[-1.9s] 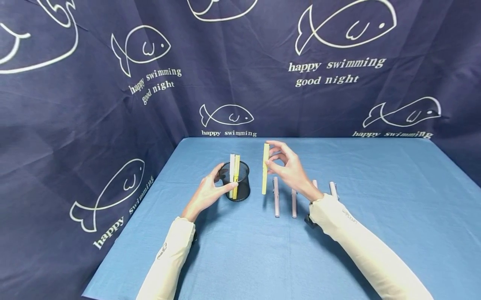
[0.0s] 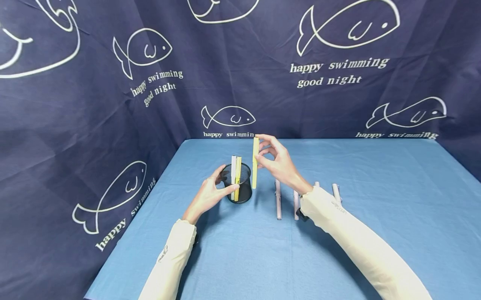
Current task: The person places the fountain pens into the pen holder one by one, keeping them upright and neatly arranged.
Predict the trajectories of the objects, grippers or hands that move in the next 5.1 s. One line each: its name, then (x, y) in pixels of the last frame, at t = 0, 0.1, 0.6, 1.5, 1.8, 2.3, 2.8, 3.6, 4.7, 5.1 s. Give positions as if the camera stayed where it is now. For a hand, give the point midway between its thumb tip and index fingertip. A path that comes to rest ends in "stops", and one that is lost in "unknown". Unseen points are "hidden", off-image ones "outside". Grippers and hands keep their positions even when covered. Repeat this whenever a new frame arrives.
yellow fountain pen: (255, 163) (254, 163) (251, 159) (247, 156) (245, 157) (240, 167) (240, 177) stops
right hand: (260, 146) (259, 145) (256, 142) (252, 139) (251, 140) (249, 144) (256, 145) (266, 148) (283, 154) (289, 155)

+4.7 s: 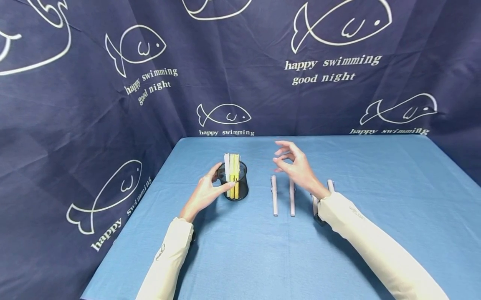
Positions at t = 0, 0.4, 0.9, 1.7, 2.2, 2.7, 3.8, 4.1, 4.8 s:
right hand: (279, 151) (285, 152) (294, 154) (305, 156) (312, 157) (319, 158) (337, 164) (341, 167) (342, 174)

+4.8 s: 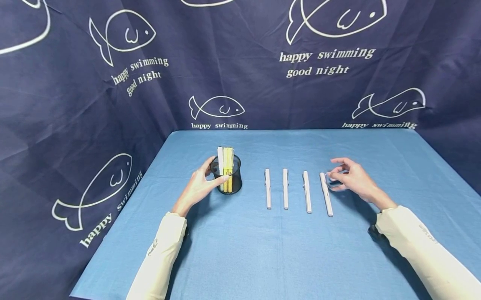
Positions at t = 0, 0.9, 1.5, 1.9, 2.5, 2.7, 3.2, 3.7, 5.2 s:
right hand: (335, 167) (334, 173) (331, 175) (330, 176) (329, 179) (328, 179) (328, 181) (330, 180) (333, 173)

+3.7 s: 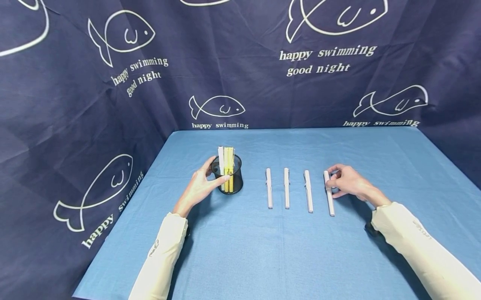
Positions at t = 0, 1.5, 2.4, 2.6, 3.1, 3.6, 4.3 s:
pale pink fountain pen: (329, 193) (331, 188) (324, 180) (322, 177) (316, 175) (311, 174) (300, 172)
right hand: (331, 180) (335, 172) (330, 164) (328, 162) (322, 159) (317, 158) (307, 156)

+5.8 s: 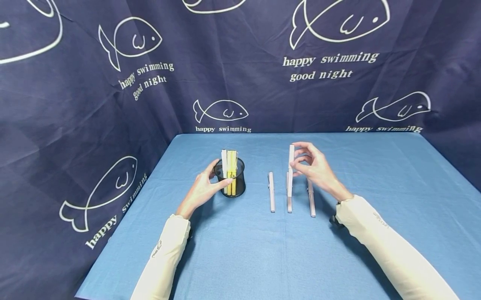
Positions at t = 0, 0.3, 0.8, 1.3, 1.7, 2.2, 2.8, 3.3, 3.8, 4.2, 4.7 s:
pale pink fountain pen: (290, 171) (290, 170) (286, 168) (282, 167) (280, 168) (279, 167) (275, 168) (272, 167) (268, 167) (265, 165) (259, 163)
right hand: (298, 155) (297, 154) (293, 152) (288, 151) (287, 152) (286, 151) (281, 151) (277, 150) (274, 150) (271, 148) (265, 146)

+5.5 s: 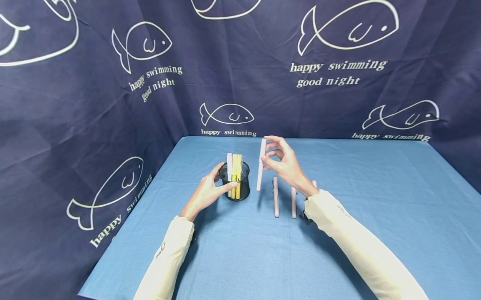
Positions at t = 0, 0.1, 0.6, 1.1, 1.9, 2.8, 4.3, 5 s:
pale pink fountain pen: (261, 165) (260, 164) (258, 163) (254, 161) (251, 159) (250, 155) (244, 159) (240, 173)
right hand: (267, 148) (267, 148) (264, 147) (262, 145) (259, 143) (259, 140) (253, 144) (253, 146)

